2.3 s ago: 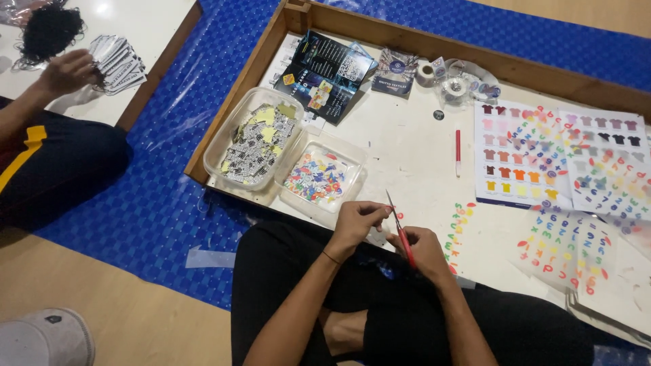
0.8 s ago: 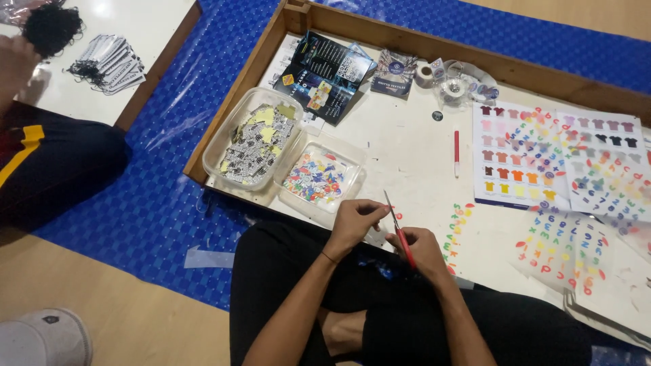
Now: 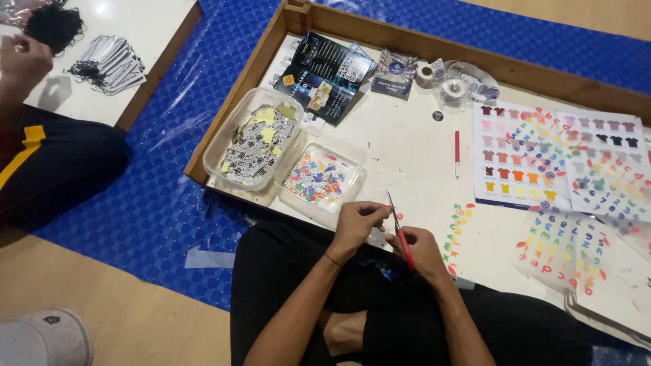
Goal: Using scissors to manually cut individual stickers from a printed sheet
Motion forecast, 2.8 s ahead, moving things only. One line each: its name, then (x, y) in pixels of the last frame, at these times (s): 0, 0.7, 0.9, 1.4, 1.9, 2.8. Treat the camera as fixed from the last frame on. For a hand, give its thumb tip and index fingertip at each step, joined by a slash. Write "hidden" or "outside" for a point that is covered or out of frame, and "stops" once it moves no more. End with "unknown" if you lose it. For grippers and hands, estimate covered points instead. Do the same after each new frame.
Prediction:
red-handled scissors: (400, 231) (399, 231) (400, 227) (418, 224) (465, 227) (466, 227)
small red letter sticker: (390, 209) (389, 210) (391, 208) (382, 192) (317, 170) hidden
left hand: (390, 211)/(388, 211) (390, 213)/(387, 213) (392, 209)/(389, 207) (377, 200)/(380, 189) (314, 176)/(315, 167) (381, 203)/(384, 200)
right hand: (384, 236)/(398, 251) (384, 235)/(397, 253) (385, 232)/(395, 251) (398, 222)/(409, 244) (445, 223)/(453, 239) (448, 221)/(454, 244)

